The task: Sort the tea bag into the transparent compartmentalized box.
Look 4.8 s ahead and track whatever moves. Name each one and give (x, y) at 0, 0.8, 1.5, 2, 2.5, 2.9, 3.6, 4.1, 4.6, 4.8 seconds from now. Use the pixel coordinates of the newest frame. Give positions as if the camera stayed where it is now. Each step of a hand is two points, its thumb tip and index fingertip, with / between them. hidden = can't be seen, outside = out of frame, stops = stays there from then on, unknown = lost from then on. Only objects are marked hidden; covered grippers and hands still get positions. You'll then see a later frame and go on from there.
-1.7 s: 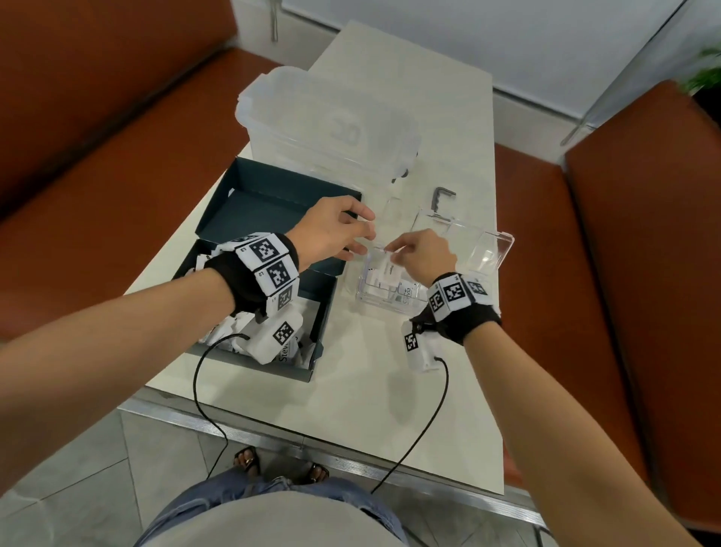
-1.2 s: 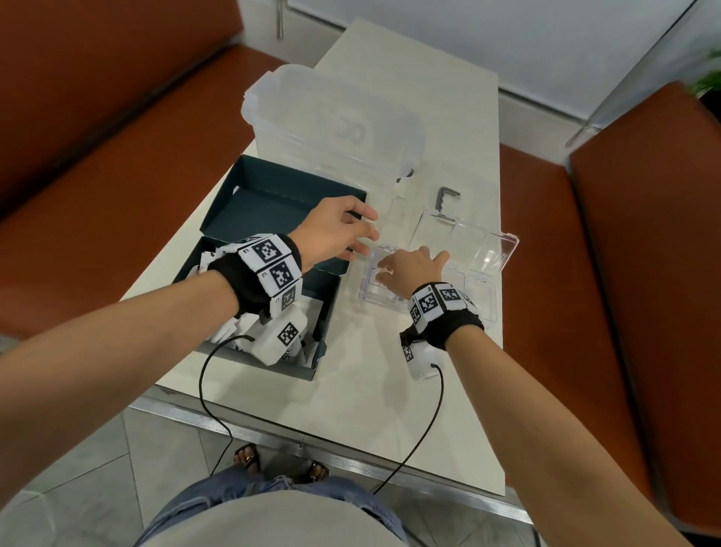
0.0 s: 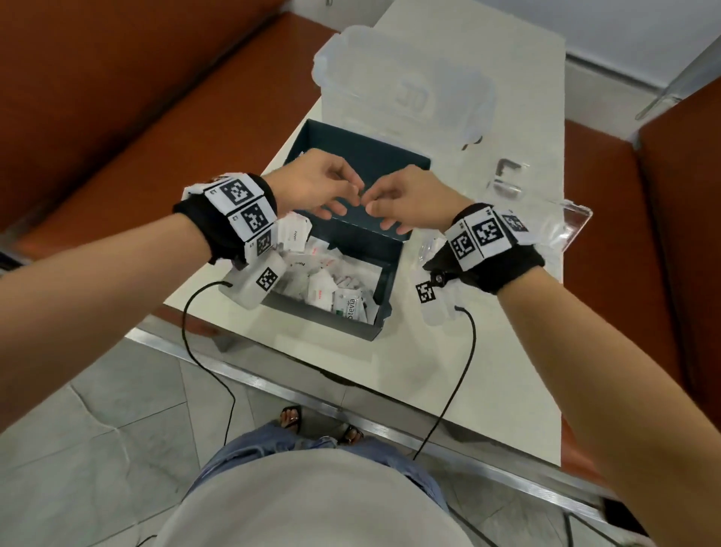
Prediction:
bunch of white sachets: hidden hidden (294, 267) (296, 257) (346, 221) (358, 150) (373, 177) (417, 179) (426, 188) (424, 190)
left hand: (360, 188)/(364, 187) (266, 225)/(265, 224) (270, 225)/(268, 228) (268, 226)/(265, 226) (269, 198)/(260, 193) (314, 114)/(338, 157) (381, 162)/(390, 147) (443, 150)/(447, 157) (451, 178)/(456, 173) (454, 180)/(460, 175)
right hand: (369, 205)/(363, 205) (258, 271)/(289, 264) (279, 246)/(304, 250) (300, 245)/(315, 242) (352, 211)/(358, 213) (370, 129)/(373, 129) (393, 212)/(375, 178) (438, 165)/(447, 154) (465, 171)/(465, 152) (478, 151)/(473, 140)

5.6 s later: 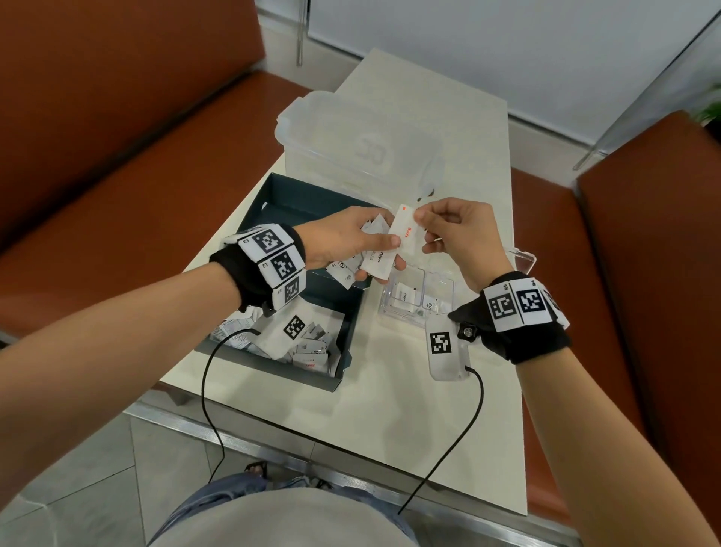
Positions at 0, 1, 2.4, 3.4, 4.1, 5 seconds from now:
bunch of white sachets: (370, 253) (446, 269) (442, 277) (420, 266) (400, 253) (365, 244)
white sachet with red print: (406, 229) (512, 266) (490, 320) hidden hidden hidden
white sachet: hidden hidden hidden (442, 255) (462, 242) (408, 282)
left hand: (401, 241)/(401, 239) (465, 260)/(464, 267) (463, 263)/(463, 267) (451, 225)/(456, 251) (414, 242)/(431, 238) (391, 244)/(391, 239)
right hand: (418, 213)/(416, 215) (520, 249)/(515, 246) (481, 328)/(479, 317) (443, 256)/(450, 253) (461, 249)/(460, 221) (420, 267)/(413, 267)

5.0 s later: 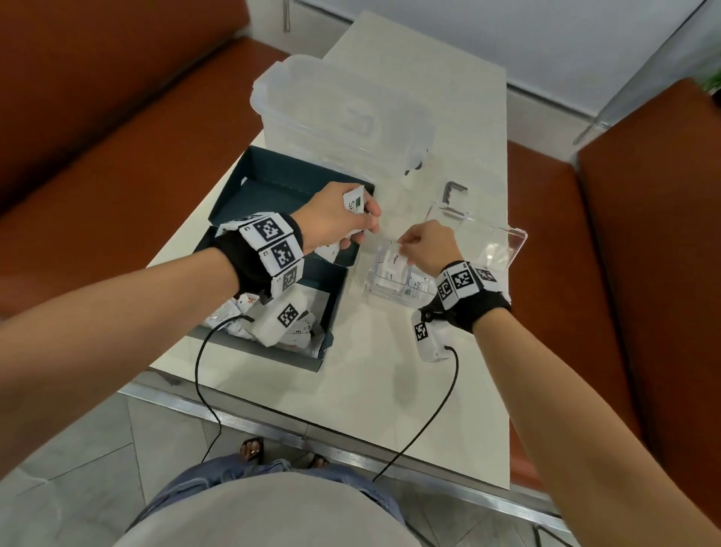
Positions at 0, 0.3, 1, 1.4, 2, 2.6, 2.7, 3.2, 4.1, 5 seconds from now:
bunch of white sachets: (347, 220) (343, 221) (346, 224) (352, 234) (404, 236) (388, 229) (387, 228) (387, 229) (362, 243) (366, 234)
white sachet: (394, 261) (390, 266) (385, 273) (392, 274) stops
Stevia sachet with green logo: (355, 201) (351, 201) (354, 203) (364, 214) (443, 228) (421, 281) (418, 279) (419, 283) hidden hidden
Stevia sachet with green logo: hidden hidden hidden hidden hidden (411, 221) (409, 220) (413, 217) (429, 273) (422, 283)
left hand: (374, 220)/(374, 215) (371, 220)/(372, 216) (376, 220)/(377, 218) (390, 241)/(387, 242) (441, 230)/(434, 232) (411, 214)/(407, 219) (408, 214)/(404, 218) (401, 206)/(404, 216) (395, 210)/(402, 221) (385, 175)/(397, 208)
right hand: (407, 245)/(400, 245) (402, 252)/(392, 249) (396, 257)/(386, 266) (378, 202)/(371, 190) (459, 221)/(458, 215) (427, 269)/(416, 269) (421, 275)/(414, 267) (421, 260)/(420, 257) (444, 254)/(433, 254) (428, 241)/(422, 241)

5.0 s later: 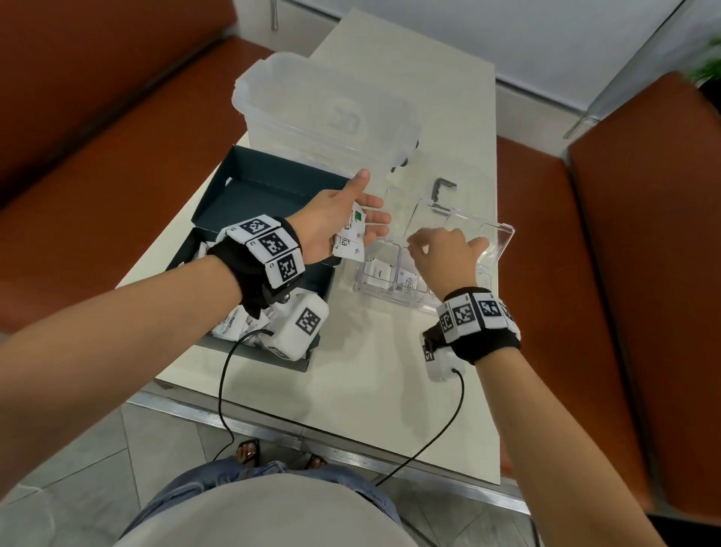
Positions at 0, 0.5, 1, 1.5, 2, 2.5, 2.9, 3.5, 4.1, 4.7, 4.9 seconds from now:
bunch of white sachets: (350, 232) (381, 211) (375, 202) (381, 202) (383, 196) (388, 208) (386, 196) (382, 195) (380, 195) (380, 201) (384, 206)
Stevia sachet with green logo: hidden hidden hidden hidden hidden (390, 204) (430, 208) (406, 274) (405, 276) (408, 276) (410, 280)
left hand: (367, 173)/(381, 206) (384, 178)/(402, 188) (383, 211)/(392, 203) (392, 212)/(395, 203) (391, 205)/(400, 201) (398, 212)/(406, 210) (386, 189)/(400, 204) (381, 188)/(392, 204) (380, 188)/(392, 205) (378, 196)/(396, 210) (382, 210)/(397, 214)
right hand: (414, 238)/(409, 238) (385, 209)/(393, 206) (410, 215)/(418, 209) (392, 220)/(411, 215) (392, 205)/(412, 194) (406, 201)/(405, 197) (443, 196)/(445, 196) (421, 262)/(413, 265) (407, 277)/(412, 261) (406, 279)/(399, 268) (413, 247)/(410, 238)

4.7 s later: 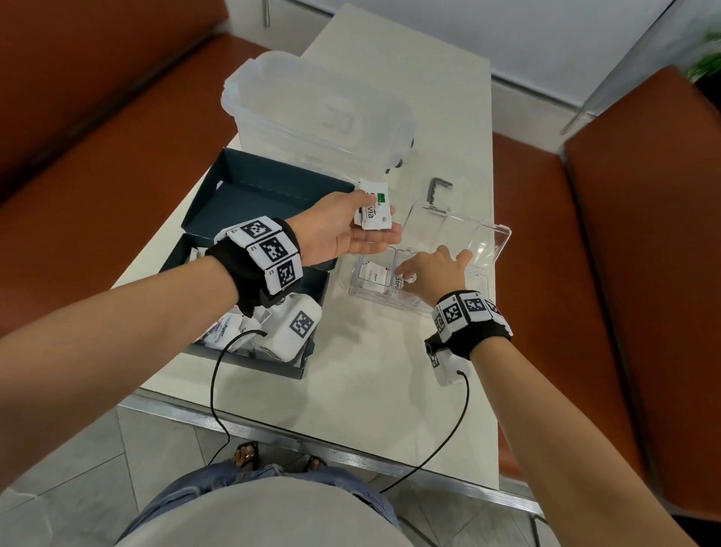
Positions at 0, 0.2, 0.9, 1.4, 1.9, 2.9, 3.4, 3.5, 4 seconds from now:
bunch of white sachets: (374, 205) (378, 211) (403, 226) (408, 255) (405, 272) (404, 272) hidden hidden hidden
left hand: (372, 200)/(390, 213) (376, 214)/(391, 218) (404, 232)/(415, 238) (382, 214)/(386, 216) (382, 215)/(385, 220) (350, 217)/(356, 222) (215, 246)/(215, 235) (203, 250)/(196, 230) (167, 262)/(179, 262)
right hand: (402, 282)/(395, 271) (409, 250)/(405, 241) (407, 213)/(406, 208) (419, 241)/(417, 245) (414, 249)/(413, 248) (397, 191)/(392, 196) (247, 286)/(257, 278) (236, 289)/(258, 289) (165, 289)/(192, 278)

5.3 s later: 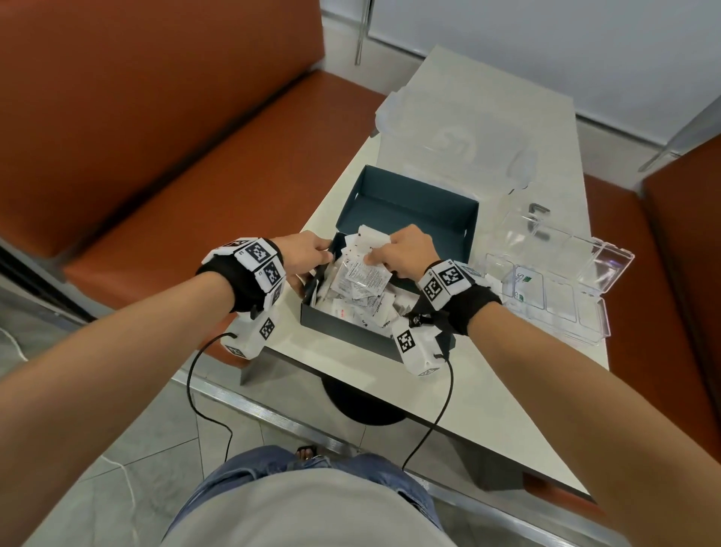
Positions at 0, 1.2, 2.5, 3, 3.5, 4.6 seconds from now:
bunch of white sachets: (363, 262) (465, 189) (467, 203) (457, 208) (500, 223) (528, 240)
left hand: (328, 257)/(332, 256) (459, 140)/(492, 183) (463, 181)/(467, 200) (471, 208)/(465, 207) (506, 224)/(504, 221) (544, 226)/(540, 235)
right hand: (364, 261)/(389, 260) (469, 186)/(465, 193) (469, 206)/(458, 218) (479, 204)/(481, 214) (526, 218)/(523, 218) (556, 225)/(563, 225)

